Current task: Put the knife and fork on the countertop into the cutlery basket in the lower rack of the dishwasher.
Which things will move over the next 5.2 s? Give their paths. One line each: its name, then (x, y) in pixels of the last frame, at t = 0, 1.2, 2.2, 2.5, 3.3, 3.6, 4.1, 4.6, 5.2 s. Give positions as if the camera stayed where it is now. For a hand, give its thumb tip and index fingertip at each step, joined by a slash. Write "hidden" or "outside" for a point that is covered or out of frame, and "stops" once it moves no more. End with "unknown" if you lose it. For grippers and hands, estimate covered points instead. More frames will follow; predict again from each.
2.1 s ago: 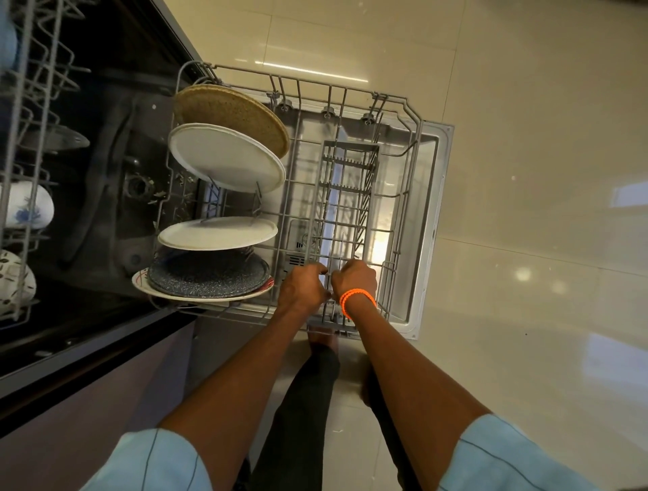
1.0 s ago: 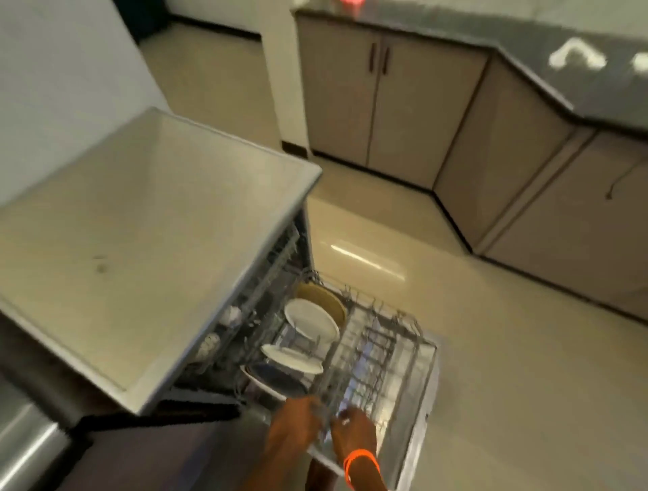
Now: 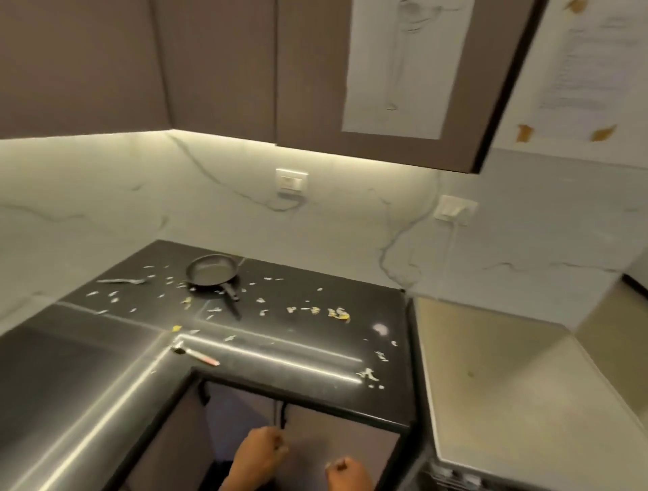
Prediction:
metal fork with pink-marked handle: (196, 355) (192, 313) hidden hidden hidden (191, 291) (220, 285) (264, 297) (276, 330)
plain metal fork: (122, 280) (122, 280) hidden hidden hidden (161, 279) (180, 277) (238, 302) (262, 321)

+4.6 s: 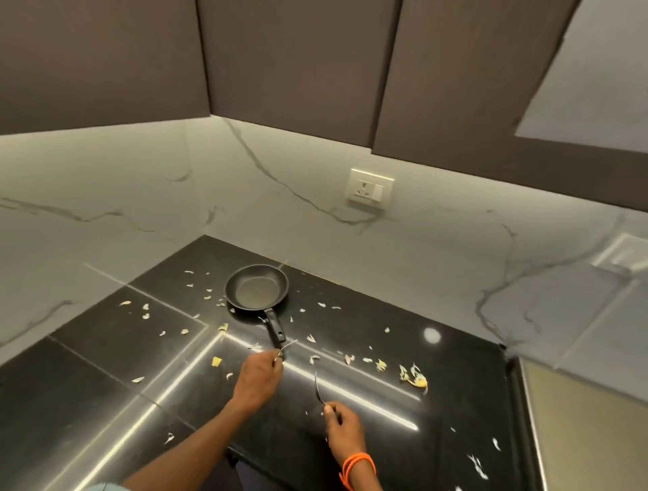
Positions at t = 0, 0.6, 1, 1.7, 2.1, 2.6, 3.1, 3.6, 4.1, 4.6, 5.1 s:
metal fork with pink-marked handle: (320, 397) (365, 471) outside outside outside outside outside hidden hidden hidden hidden
plain metal fork: (281, 350) (289, 406) (338, 490) outside outside outside outside hidden hidden hidden hidden
left hand: (277, 361)/(275, 375) (300, 413)/(290, 427) (347, 475)/outside outside outside outside outside outside outside outside outside
right hand: (326, 410)/(320, 415) outside outside outside outside outside outside outside outside outside outside

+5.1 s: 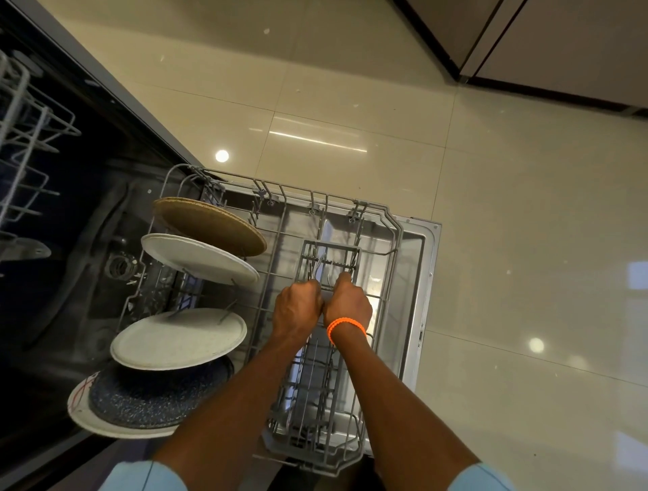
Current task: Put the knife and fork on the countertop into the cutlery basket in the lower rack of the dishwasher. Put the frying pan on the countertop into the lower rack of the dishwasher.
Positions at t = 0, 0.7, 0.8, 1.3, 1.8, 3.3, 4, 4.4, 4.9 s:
left hand: (313, 295)/(314, 299) (303, 290)/(300, 295) (287, 294)/(283, 302) unknown
right hand: (334, 299)/(338, 287) (327, 307)/(331, 307) (320, 319)/(323, 318) unknown

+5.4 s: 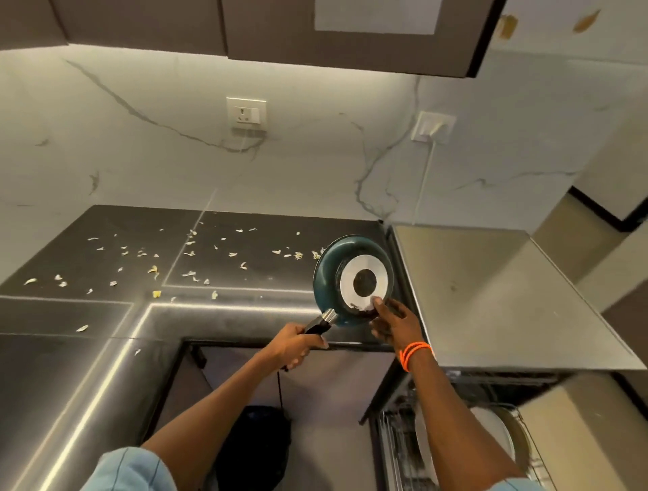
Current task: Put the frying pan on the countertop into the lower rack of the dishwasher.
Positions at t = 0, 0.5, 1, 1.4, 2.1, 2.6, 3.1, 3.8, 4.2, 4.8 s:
teal frying pan with black handle: (352, 280) (458, 402) outside outside outside outside outside outside outside (519, 424)
lower wire dishwasher rack: (466, 456) (466, 456) (466, 456) (466, 456) (466, 456) (466, 456) (466, 456) (466, 456) (466, 456) (474, 486)
left hand: (327, 344)/(320, 348) (400, 465)/(387, 466) outside outside outside outside outside outside outside outside
right hand: (372, 302)/(381, 303) (460, 414)/(462, 406) outside outside outside outside outside outside outside outside

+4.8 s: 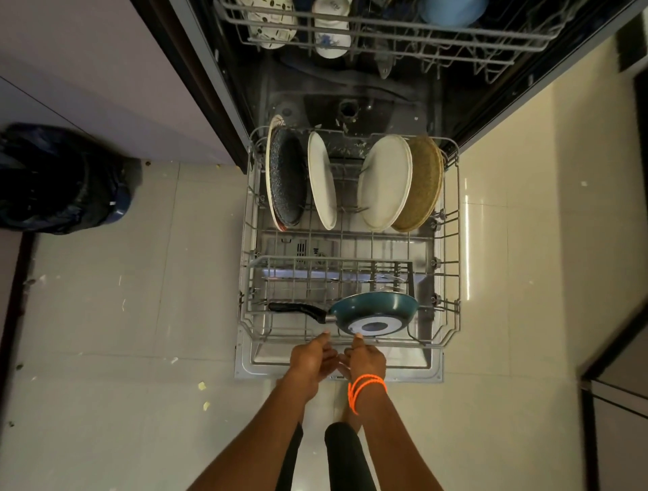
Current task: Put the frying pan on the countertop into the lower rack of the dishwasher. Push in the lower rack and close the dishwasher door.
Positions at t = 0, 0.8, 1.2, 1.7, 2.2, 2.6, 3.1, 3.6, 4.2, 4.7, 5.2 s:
lower wire dishwasher rack: (350, 238) (353, 195) (355, 166) (357, 121) (359, 105) (361, 91) (362, 87) (356, 113) stops
left hand: (330, 334)/(334, 348) (335, 284)/(337, 296) (336, 237)/(335, 258) (342, 179)/(330, 186) (339, 173)/(347, 143) (338, 141)/(348, 113) (339, 139)/(350, 105) (324, 253)/(325, 220) (320, 404)/(312, 396) (329, 407)/(328, 409) (332, 396)/(333, 387)
right hand: (356, 337)/(347, 347) (359, 284)/(352, 297) (361, 239)/(353, 252) (364, 178)/(355, 192) (365, 135)/(359, 159) (365, 108)/(364, 129) (363, 103)/(358, 125) (357, 229)/(363, 252) (342, 390)/(345, 414) (349, 396)/(350, 398) (342, 393)/(348, 373)

